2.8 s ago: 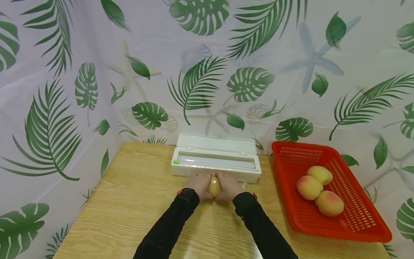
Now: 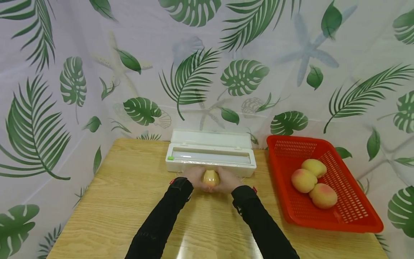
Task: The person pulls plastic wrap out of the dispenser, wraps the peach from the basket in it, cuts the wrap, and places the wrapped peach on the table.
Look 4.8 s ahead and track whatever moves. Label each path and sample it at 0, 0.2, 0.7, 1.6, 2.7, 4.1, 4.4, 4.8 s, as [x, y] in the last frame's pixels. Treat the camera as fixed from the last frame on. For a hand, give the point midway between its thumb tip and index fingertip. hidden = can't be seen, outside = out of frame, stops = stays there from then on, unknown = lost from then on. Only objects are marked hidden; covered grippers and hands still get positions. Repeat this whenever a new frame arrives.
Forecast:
left hand: [214, 178] [215, 178] [215, 177] [214, 175] [202, 176] [183, 155] [184, 158] [183, 159]
right hand: [218, 177] [218, 177] [218, 177] [218, 176] [230, 180] [230, 176] [222, 178] [204, 169]

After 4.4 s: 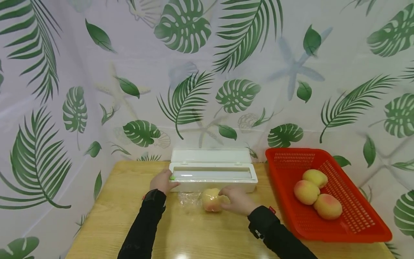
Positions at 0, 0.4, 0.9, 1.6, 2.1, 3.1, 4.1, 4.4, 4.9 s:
right hand: [224, 195] [205, 187] [185, 177] [181, 179] [184, 178] [203, 177] [215, 177] stops

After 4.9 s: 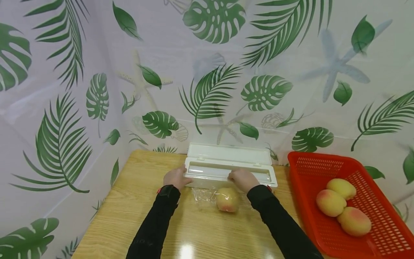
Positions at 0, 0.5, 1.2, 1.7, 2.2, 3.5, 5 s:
right hand: [234, 176] [246, 178] [256, 178] [264, 179] [267, 179] [273, 180] [262, 179]

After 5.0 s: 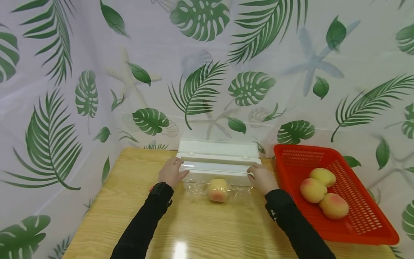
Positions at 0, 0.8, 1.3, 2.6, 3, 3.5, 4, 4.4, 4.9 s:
yellow-pink peach: [218, 191] [218, 191] [218, 191] [222, 192] [220, 194] [215, 201] [214, 211] [211, 217] [211, 193]
clear plastic wrap sheet: [218, 189] [219, 188] [217, 189] [226, 196] [226, 197] [224, 203] [222, 213] [215, 216] [219, 190]
left hand: [195, 164] [204, 170] [203, 175] [225, 186] [224, 189] [222, 189] [221, 201] [219, 208] [219, 191]
right hand: [251, 170] [238, 173] [238, 176] [239, 188] [242, 188] [246, 190] [235, 195] [226, 204] [244, 182]

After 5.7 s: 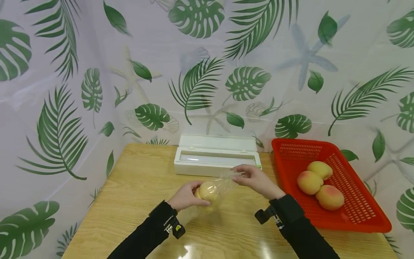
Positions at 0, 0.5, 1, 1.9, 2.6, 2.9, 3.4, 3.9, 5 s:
yellow-pink peach: [208, 192] [209, 192] [211, 189] [212, 182] [213, 177] [213, 175] [213, 174] [214, 176] [216, 182]
clear plastic wrap sheet: [215, 189] [216, 188] [216, 186] [216, 180] [216, 176] [216, 175] [216, 174] [216, 176] [217, 183]
left hand: [215, 189] [217, 188] [219, 184] [220, 176] [220, 171] [219, 169] [217, 169] [217, 173] [223, 176]
right hand: [236, 170] [241, 166] [243, 159] [235, 172] [224, 179] [225, 178] [225, 178] [227, 179] [222, 176]

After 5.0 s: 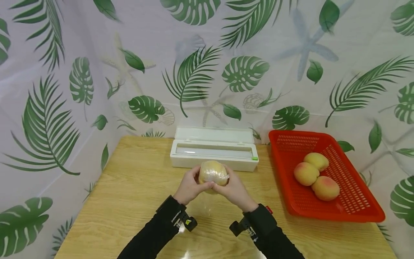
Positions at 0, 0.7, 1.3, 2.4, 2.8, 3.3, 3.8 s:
yellow-pink peach: [213, 176] [216, 183] [214, 185] [214, 186] [213, 184] [225, 168] [222, 162]
clear plastic wrap sheet: [213, 176] [216, 185] [215, 184] [215, 184] [215, 184] [222, 167] [220, 162]
left hand: [220, 169] [224, 177] [224, 178] [224, 180] [222, 178] [211, 161] [219, 163]
right hand: [219, 169] [221, 171] [223, 174] [225, 182] [226, 173] [234, 162] [232, 158]

